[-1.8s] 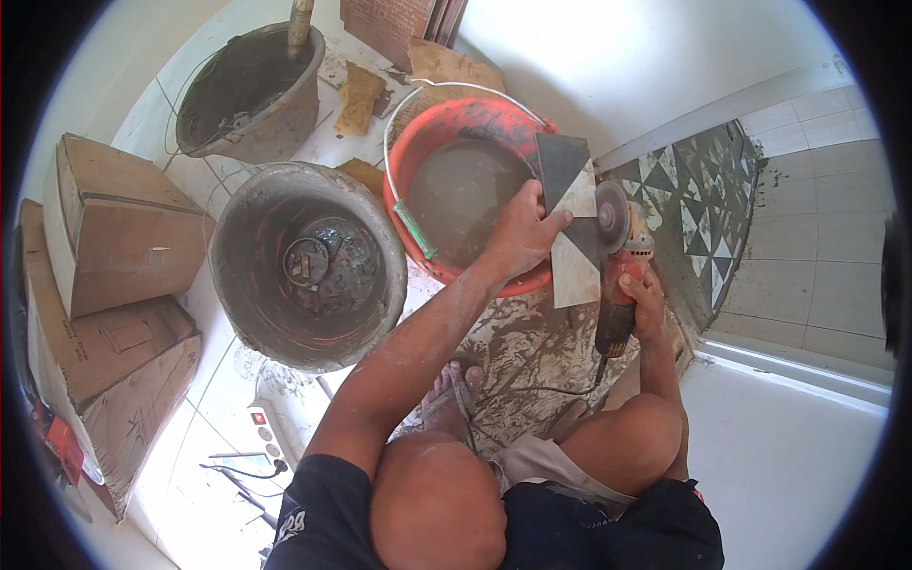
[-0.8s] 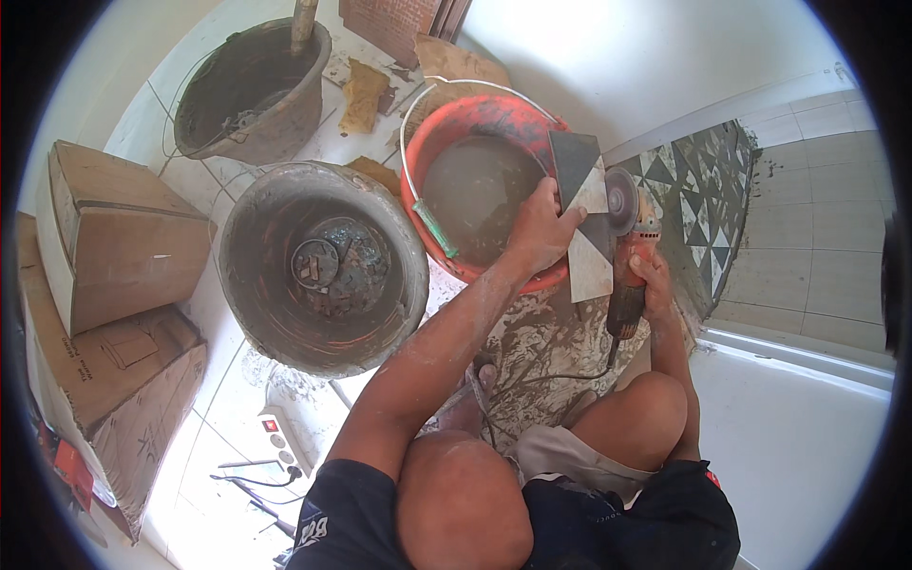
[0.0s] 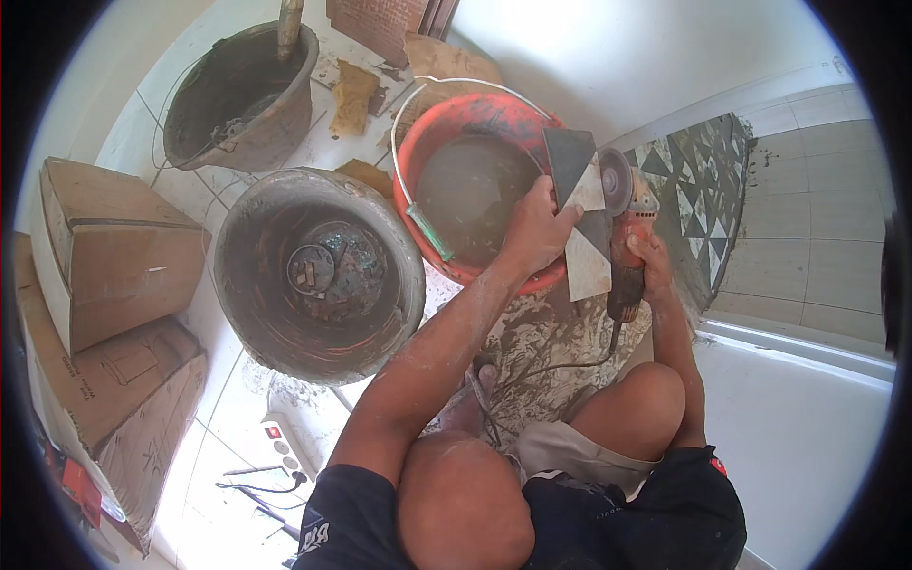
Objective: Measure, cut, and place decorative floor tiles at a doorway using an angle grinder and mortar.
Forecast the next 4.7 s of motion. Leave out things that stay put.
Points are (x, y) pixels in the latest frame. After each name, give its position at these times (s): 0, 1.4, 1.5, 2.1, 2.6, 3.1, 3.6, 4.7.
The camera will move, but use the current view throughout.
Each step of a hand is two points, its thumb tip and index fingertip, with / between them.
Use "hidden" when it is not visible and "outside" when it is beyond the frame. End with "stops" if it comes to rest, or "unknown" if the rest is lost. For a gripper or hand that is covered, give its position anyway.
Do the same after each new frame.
orange angle grinder: (630, 235) (628, 332) (628, 335) (622, 342) (621, 325) (626, 303) (626, 294) (627, 267)
right hand: (631, 237)/(623, 224) (628, 347)/(621, 326) (626, 349)/(620, 327) (619, 361)/(612, 338) (623, 340)/(612, 321) (624, 322)/(615, 303) (624, 307)/(615, 290) (625, 279)/(616, 266)

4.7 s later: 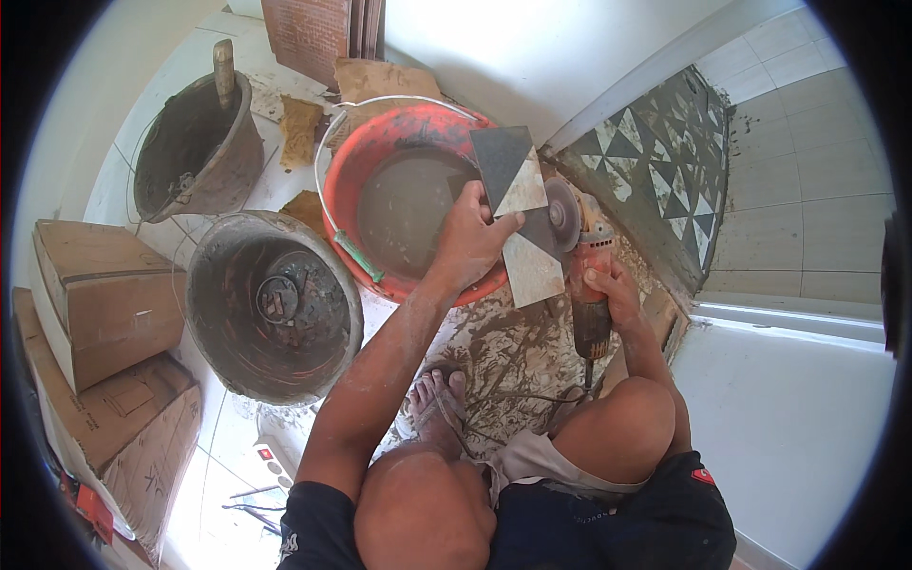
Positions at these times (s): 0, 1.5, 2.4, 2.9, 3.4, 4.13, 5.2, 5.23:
orange angle grinder: (590, 261) (587, 237) (587, 227) (585, 220) (584, 212) (585, 206) (593, 344) (593, 344)
right hand: (588, 274)/(579, 261) (586, 243)/(576, 235) (585, 233)/(576, 223) (587, 224)/(577, 216) (586, 218)/(576, 210) (587, 211)/(577, 206) (595, 363)/(586, 343) (595, 364)/(584, 344)

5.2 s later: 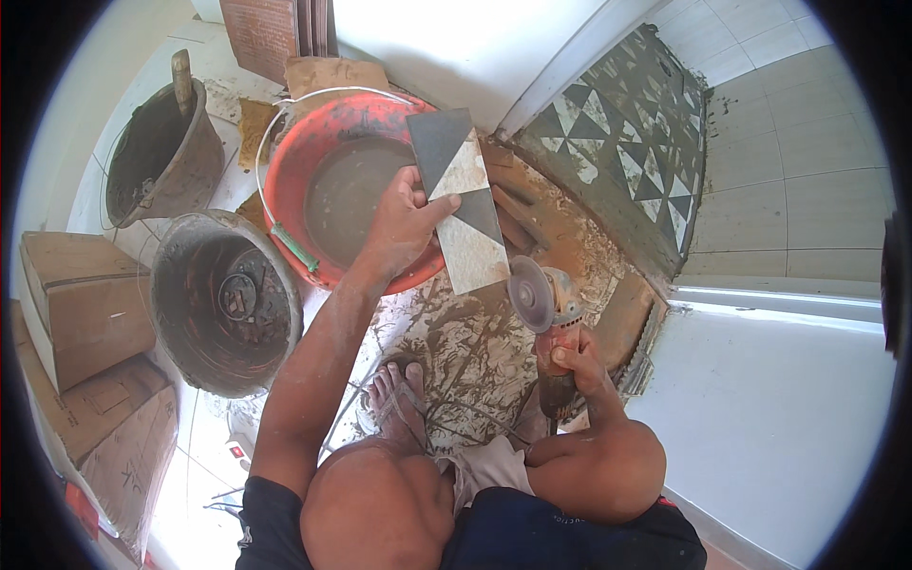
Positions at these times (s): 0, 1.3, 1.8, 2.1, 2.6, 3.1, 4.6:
orange angle grinder: (556, 332) (554, 332) (553, 316) (552, 306) (549, 295) (549, 283) (546, 239)
right hand: (557, 353)/(548, 332) (559, 353)/(542, 339) (557, 335)/(543, 316) (558, 324)/(543, 308) (553, 309)/(539, 297) (550, 297)/(537, 285) (550, 247)/(539, 241)

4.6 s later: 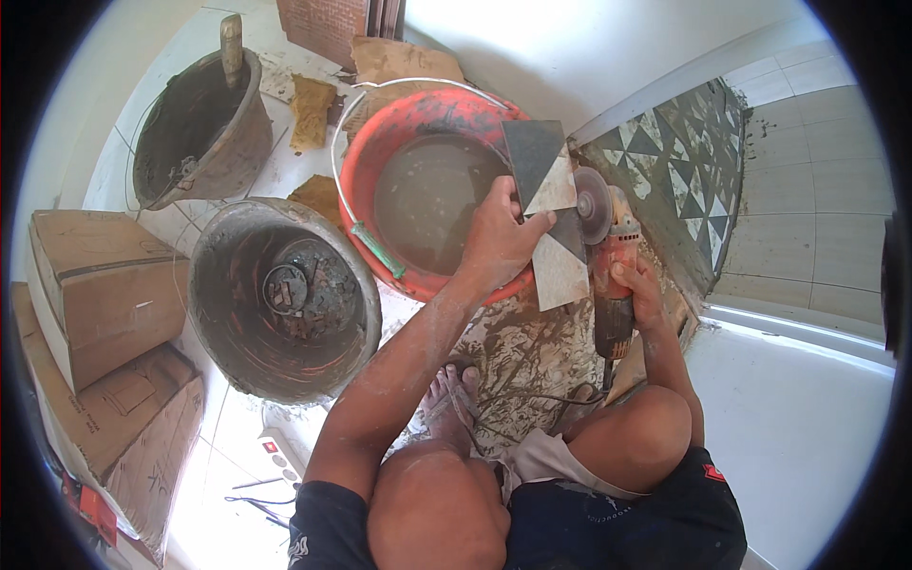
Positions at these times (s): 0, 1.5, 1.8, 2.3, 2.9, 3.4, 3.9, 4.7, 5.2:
grey and white triangle-patterned cut tile: (550, 212) (555, 214) (558, 215) (557, 215) (552, 216) (536, 212) (522, 202) (530, 206) (522, 205)
orange angle grinder: (613, 256) (614, 228) (615, 222) (614, 218) (622, 219) (655, 324) (663, 361) (666, 371) (653, 356)
left hand: (548, 215)/(532, 194) (554, 215)/(536, 200) (551, 218)/(537, 193) (551, 218)/(537, 194) (551, 219)/(533, 196) (531, 209)/(522, 184) (517, 201)/(508, 183) (528, 202)/(517, 180) (518, 203)/(504, 181)
right hand: (617, 266)/(604, 257) (622, 230)/(606, 222) (622, 225)/(607, 219) (621, 218)/(606, 214) (633, 221)/(616, 218) (650, 333)/(634, 316) (678, 354)/(645, 353) (671, 362)/(663, 361) (647, 343)/(614, 337)

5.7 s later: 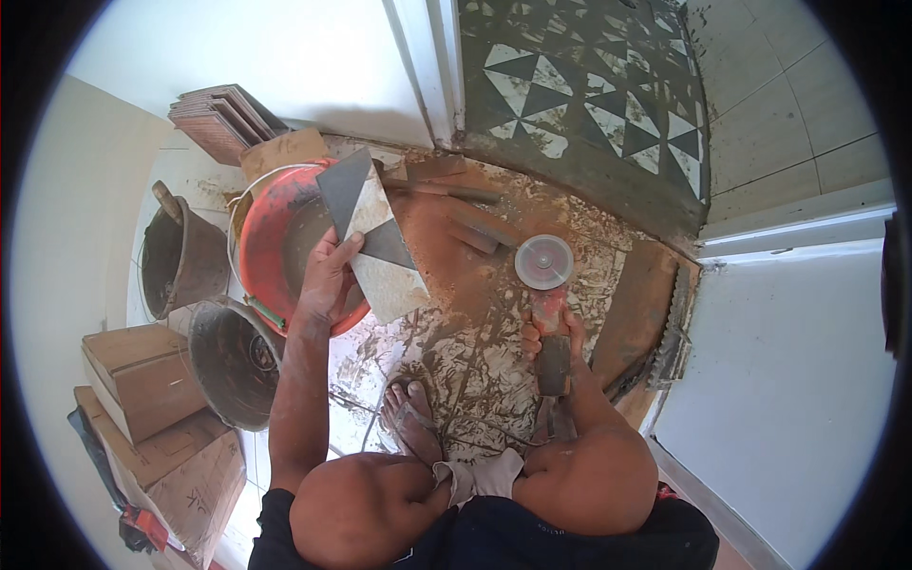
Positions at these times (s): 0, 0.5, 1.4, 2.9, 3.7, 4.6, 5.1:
grey and white triangle-patterned cut tile: (372, 235) (375, 235) (375, 236) (609, 168) (616, 178) stops
orange angle grinder: (549, 306) (541, 311) (545, 326) stops
left hand: (359, 234)/(363, 219) (364, 237)/(369, 225) (367, 244)/(368, 233) (548, 157)/(539, 147) (561, 171)/(559, 164) (559, 167)/(562, 155) (556, 170)/(561, 154)
right hand: (573, 312)/(528, 316) (571, 314)/(520, 325) (527, 348)/(560, 350) (661, 187)/(656, 191) (662, 194)/(657, 198) (652, 207)/(660, 201) (648, 207)/(659, 202)

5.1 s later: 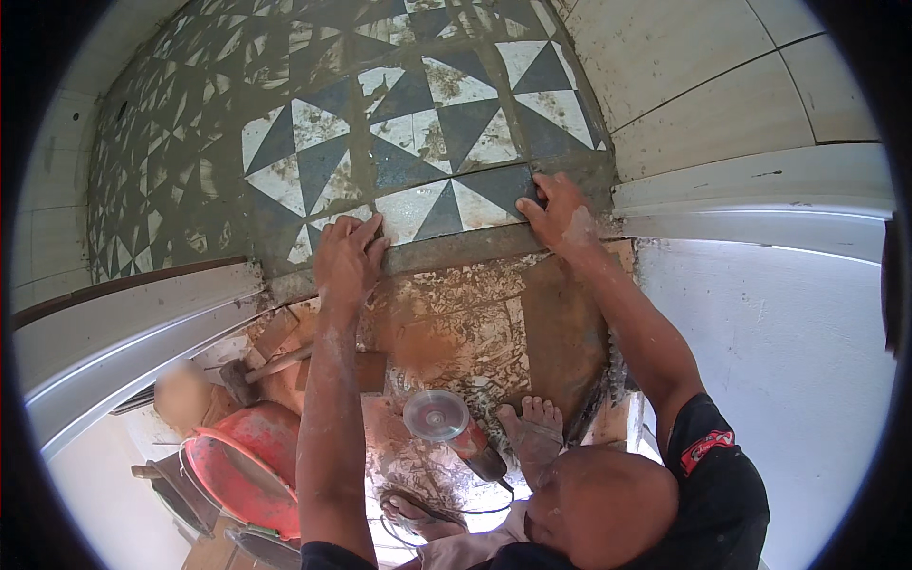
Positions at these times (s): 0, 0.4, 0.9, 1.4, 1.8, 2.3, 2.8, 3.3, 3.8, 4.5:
right hand: (523, 203)/(536, 180) (520, 202)/(534, 177) (494, 223)/(504, 192) (456, 259)/(471, 213) (458, 260)/(467, 213) (455, 261)/(464, 215) (449, 265)/(463, 214) (443, 268)/(462, 214) stops

